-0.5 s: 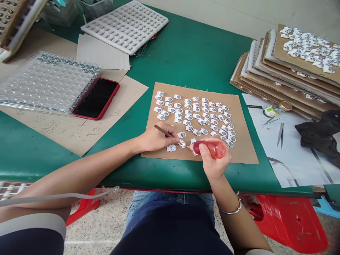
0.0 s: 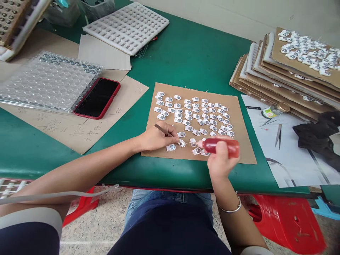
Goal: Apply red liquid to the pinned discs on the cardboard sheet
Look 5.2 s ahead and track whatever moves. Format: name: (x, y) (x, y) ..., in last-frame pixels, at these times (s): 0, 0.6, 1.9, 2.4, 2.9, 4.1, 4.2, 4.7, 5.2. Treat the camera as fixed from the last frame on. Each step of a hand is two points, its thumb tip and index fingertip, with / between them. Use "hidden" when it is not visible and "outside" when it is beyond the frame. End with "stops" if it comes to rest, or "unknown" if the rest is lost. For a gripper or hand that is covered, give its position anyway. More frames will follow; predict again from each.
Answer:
red liquid squeeze bottle: (219, 147) (215, 121) (202, 128) (200, 129) (187, 136) (184, 137) (184, 137) (186, 134) (187, 135)
metal tweezers: (167, 133) (156, 158) (156, 167) (159, 167) (176, 191) (174, 192) (174, 192) (171, 190) (166, 185)
left hand: (181, 142)/(180, 142) (169, 157)/(169, 153) (168, 160)/(172, 156) (170, 159)/(173, 157) (173, 167)/(177, 162) (172, 168)/(174, 166) (172, 168)/(174, 166) (171, 166)/(174, 165) (168, 168)/(173, 166)
right hand: (220, 142)/(219, 139) (214, 112)/(211, 112) (196, 125)/(196, 122) (194, 127)/(195, 124) (175, 139)/(181, 133) (173, 138)/(179, 133) (173, 138)/(179, 133) (174, 136)/(181, 132) (175, 137)/(182, 132)

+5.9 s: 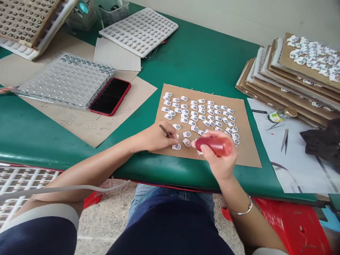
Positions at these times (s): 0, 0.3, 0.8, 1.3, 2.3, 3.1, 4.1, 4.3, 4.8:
red liquid squeeze bottle: (214, 145) (207, 157) (204, 156) (202, 156) (202, 158) (202, 159) (199, 158) (205, 156) (218, 101)
metal tweezers: (168, 134) (164, 133) (164, 135) (164, 134) (164, 134) (164, 133) (164, 133) (163, 132) (157, 128)
left hand: (178, 143)/(176, 145) (177, 142)/(175, 144) (178, 143)/(175, 145) (177, 143)/(175, 146) (176, 142)/(174, 144) (176, 143)/(174, 145) (177, 143)/(174, 145) (177, 143)/(174, 145) (172, 131)/(171, 132)
right hand: (199, 146)/(208, 134) (196, 158)/(205, 148) (194, 155)/(202, 147) (191, 155)/(200, 146) (192, 156)/(199, 149) (192, 157)/(198, 150) (189, 158)/(196, 150) (196, 156)/(203, 147) (223, 91)/(213, 97)

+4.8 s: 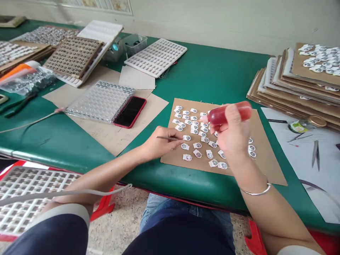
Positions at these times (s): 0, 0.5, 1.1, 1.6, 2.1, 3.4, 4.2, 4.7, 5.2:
red liquid squeeze bottle: (227, 114) (230, 120) (200, 135) (196, 133) (211, 126) (195, 133) (196, 132) stops
metal tweezers: (170, 138) (171, 142) (161, 132) (170, 137) (169, 143) (172, 177) stops
left hand: (183, 141)/(182, 142) (183, 142)/(184, 142) (176, 132)/(176, 132) (178, 140)/(179, 141) (179, 146)/(180, 148) (180, 159)/(180, 161) stops
right hand: (231, 106)/(222, 110) (237, 110)/(225, 115) (199, 121)/(196, 128) (197, 119)/(194, 126) (219, 111)/(211, 116) (186, 133)/(190, 132) (187, 132)/(192, 130) stops

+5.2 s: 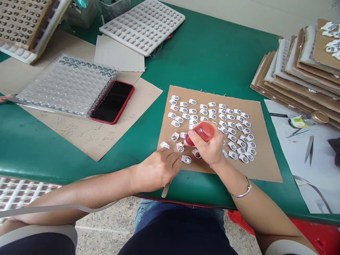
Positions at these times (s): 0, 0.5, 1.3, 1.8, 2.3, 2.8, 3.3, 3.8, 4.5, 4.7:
red liquid squeeze bottle: (200, 133) (201, 134) (200, 138) (223, 146) (213, 159) (210, 158) stops
metal tweezers: (168, 186) (164, 172) (161, 141) (160, 136) stops
left hand: (180, 164)/(177, 167) (176, 160)/(178, 164) (177, 149)/(176, 150) stops
right hand: (189, 133)/(194, 130) (189, 133)/(196, 133) (186, 139)/(194, 136) (212, 146)/(219, 129) (203, 159)/(209, 149) (201, 159)/(206, 149) (202, 158)/(206, 149) (202, 158)/(206, 149) stops

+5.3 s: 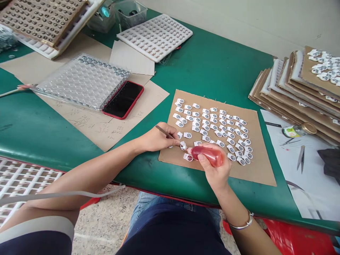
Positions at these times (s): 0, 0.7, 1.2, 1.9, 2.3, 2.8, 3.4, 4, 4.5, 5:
red liquid squeeze bottle: (208, 154) (213, 156) (253, 165) (300, 176) (336, 154) (287, 105) (288, 111) (318, 131) (293, 121) (266, 126)
metal tweezers: (167, 134) (167, 134) (152, 116) (166, 129) (183, 126) (194, 144) (190, 136) (200, 133) (195, 145) (194, 146)
left hand: (182, 144)/(180, 145) (182, 144)/(180, 144) (169, 118)/(165, 118) (183, 131)/(177, 131) (202, 135)/(196, 135) (205, 145)/(204, 147) (207, 136)/(204, 136) (219, 138)/(215, 138) (209, 146)/(208, 144) (206, 146)/(205, 148)
right hand: (199, 155)/(205, 147) (206, 156)/(212, 148) unknown

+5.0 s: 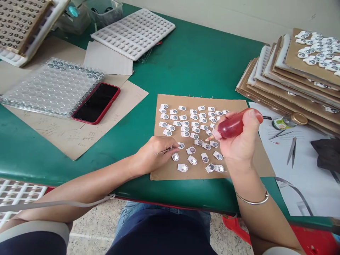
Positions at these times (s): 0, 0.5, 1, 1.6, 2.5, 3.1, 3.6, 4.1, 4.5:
red liquid squeeze bottle: (235, 125) (232, 125) (202, 134) (194, 136) (195, 135) (197, 133) (199, 133) (220, 133) (216, 162)
metal tweezers: (166, 150) (167, 153) (174, 186) (175, 190) (174, 189) (174, 189) (173, 187) (165, 149) (166, 148)
left hand: (179, 149)/(179, 150) (179, 149)/(179, 154) (179, 162)/(179, 163) (181, 164)/(180, 165) (181, 162)/(180, 164) (180, 164)/(180, 162) (179, 163)/(180, 163) (177, 148)/(176, 152) (177, 150)/(177, 153)
right hand: (254, 111)/(230, 118) (248, 112)/(226, 119) (189, 134)/(194, 131) (181, 137)/(188, 133) (184, 135)/(188, 133) (187, 131)/(191, 131) (188, 133)/(194, 132) (204, 133)/(211, 125) (207, 162)/(216, 152)

